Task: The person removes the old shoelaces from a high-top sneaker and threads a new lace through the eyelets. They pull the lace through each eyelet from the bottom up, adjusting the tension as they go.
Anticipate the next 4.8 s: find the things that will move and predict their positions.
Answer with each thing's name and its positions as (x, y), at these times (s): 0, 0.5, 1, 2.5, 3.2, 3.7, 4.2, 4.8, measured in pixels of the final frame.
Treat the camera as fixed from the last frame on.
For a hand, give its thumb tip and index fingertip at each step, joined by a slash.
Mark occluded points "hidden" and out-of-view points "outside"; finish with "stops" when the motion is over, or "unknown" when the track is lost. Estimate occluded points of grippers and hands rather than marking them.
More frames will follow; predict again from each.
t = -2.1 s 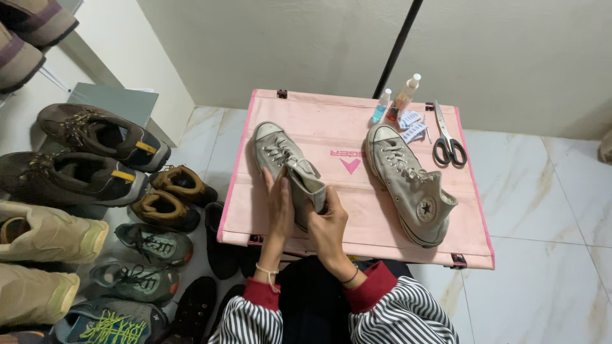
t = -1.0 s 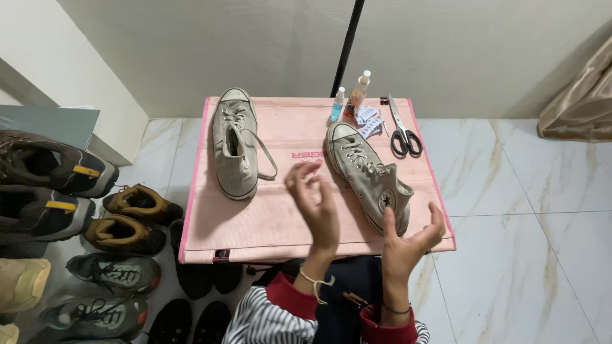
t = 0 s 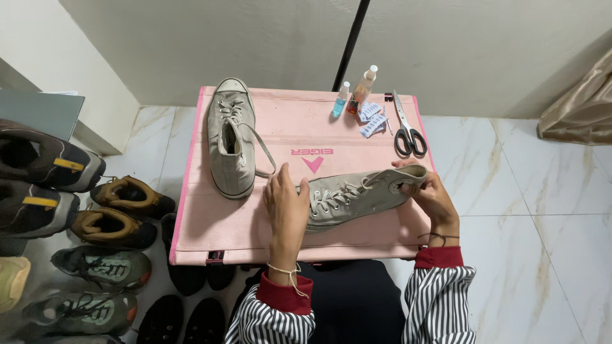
grey high-top sneaker: (356, 197) (348, 188) stops
grey shoelace: (337, 198) (337, 198) (337, 198) (345, 182) (343, 179) (345, 179) (342, 175) (346, 178)
left hand: (303, 181)/(287, 165) (328, 205)/(309, 206) (330, 204)/(319, 216) (332, 137)/(332, 148) (324, 138)/(324, 155) (328, 171)/(323, 171) (317, 156)/(320, 160) (339, 159)/(325, 157)
right hand: (399, 186)/(398, 176) (373, 148)/(377, 125) (348, 142)/(347, 116) (362, 156)/(354, 143) (334, 178)/(352, 143) (366, 155)/(359, 147) (364, 153)/(352, 146) (353, 152)/(353, 150)

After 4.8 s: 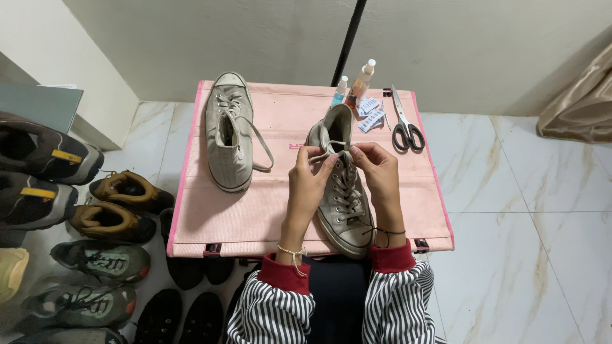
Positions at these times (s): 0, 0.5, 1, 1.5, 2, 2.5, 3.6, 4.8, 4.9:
left hand: (336, 154)/(323, 152) (312, 149)/(314, 155) (320, 154)/(318, 151) (323, 157)/(322, 157) (326, 157)/(325, 158) (323, 160)/(326, 159) (327, 157)/(328, 157) (329, 153)/(321, 155) (334, 154)/(320, 154)
right hand: (351, 147)/(351, 145) (359, 140)/(356, 142) (354, 143)/(354, 143) (357, 141)/(354, 143) (362, 137)/(356, 139) (358, 141)/(353, 136) (343, 149)/(350, 139) (359, 154)/(364, 153) (353, 157)/(363, 154)

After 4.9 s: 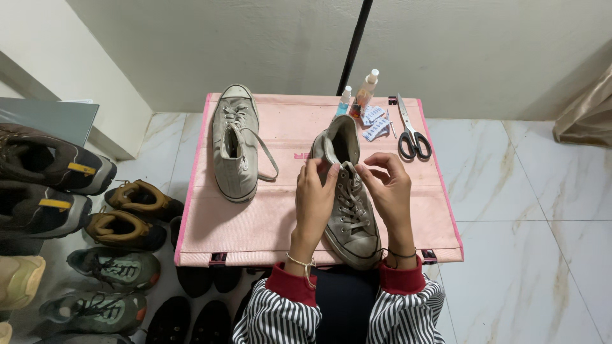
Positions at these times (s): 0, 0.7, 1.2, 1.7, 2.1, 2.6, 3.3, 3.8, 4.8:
left hand: (336, 163)/(323, 163) (329, 165)/(326, 169) (325, 165)/(324, 170) stops
right hand: (355, 165)/(366, 162) (365, 163)/(367, 162) (349, 165)/(352, 165) (373, 162)/(368, 167) (346, 167)/(351, 154) (362, 166)/(365, 146) (366, 162)/(365, 161) (349, 166)/(353, 166) (350, 167)/(353, 167)

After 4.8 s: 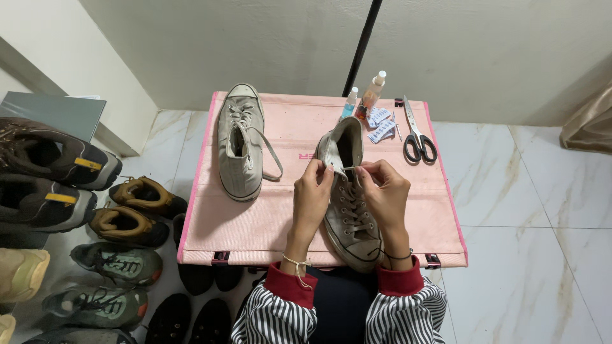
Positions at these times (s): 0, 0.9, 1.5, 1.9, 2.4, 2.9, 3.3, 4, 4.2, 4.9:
grey shoelace: (352, 186) (356, 191) (355, 191) (355, 193) (352, 190) (353, 191) (353, 190) (351, 192) (352, 192) (356, 199)
left hand: (330, 167)/(329, 172) (321, 183)/(331, 175) (320, 177)/(326, 165) (325, 176)/(331, 165) (337, 161)/(334, 172) (344, 166)/(336, 172) (338, 168)/(334, 175) stops
right hand: (357, 169)/(360, 169) (365, 167)/(365, 168) (350, 170)/(357, 171) (365, 169)/(367, 172) (348, 171)/(360, 173) (356, 172)/(363, 176) (350, 170)/(358, 176) (352, 170)/(356, 173) (356, 169)/(359, 173) (372, 165)/(373, 159)

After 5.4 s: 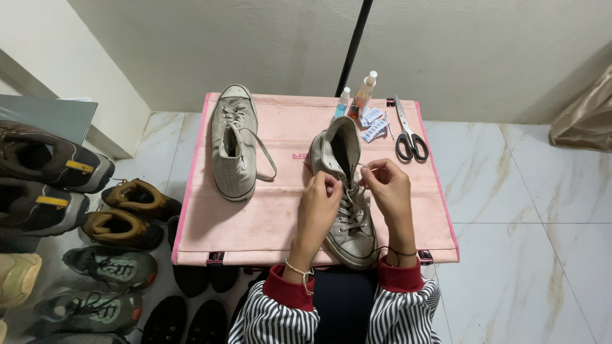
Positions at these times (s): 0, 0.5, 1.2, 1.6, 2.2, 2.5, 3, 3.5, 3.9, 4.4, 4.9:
grey high-top sneaker: (344, 194) (345, 194) (344, 193) (346, 195) (346, 195) (354, 195) (356, 196) (356, 195) (351, 194) (357, 188) (356, 186)
grey shoelace: (354, 192) (359, 192) (349, 203) (349, 203) (349, 203) (356, 211) (357, 212) (359, 204) (353, 193) (368, 193) (367, 183)
left hand: (339, 182)/(334, 187) (337, 169)/(323, 168) (333, 163)/(316, 147) (327, 168)/(316, 145) (334, 175)/(335, 157) (362, 165)/(354, 162) (360, 165)/(353, 168) (360, 165)/(354, 162) (346, 164)/(345, 166) (358, 160)/(355, 162) (355, 163)/(352, 165)
right hand: (361, 170)/(363, 168) (385, 158)/(388, 147) (351, 164)/(362, 156) (369, 158)/(362, 158) (373, 158)/(368, 160) (373, 158)/(369, 161) (372, 158)/(368, 160) (370, 157)/(365, 163) stops

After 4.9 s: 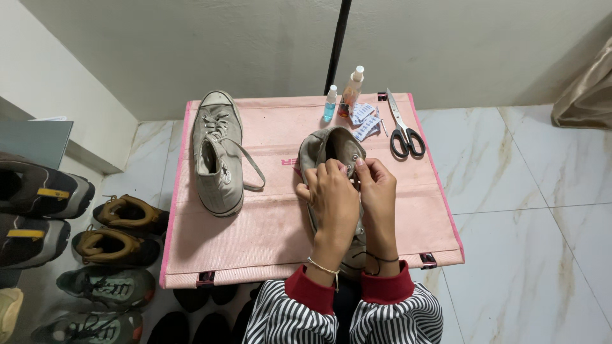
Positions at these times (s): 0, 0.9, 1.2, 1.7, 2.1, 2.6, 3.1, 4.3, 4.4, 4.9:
grey shoelace: (358, 191) (352, 199) (348, 193) (350, 194) (347, 202) (342, 193) (347, 207) (343, 195) (346, 212) (346, 199)
left hand: (344, 170)/(341, 172) (344, 170)/(339, 176) (330, 171)/(327, 171) (333, 167)/(334, 168) (342, 166)/(340, 161) (327, 167)/(325, 168) (344, 174)/(345, 170) (328, 171)/(331, 164) (338, 169)/(337, 161) (331, 176)/(339, 171)

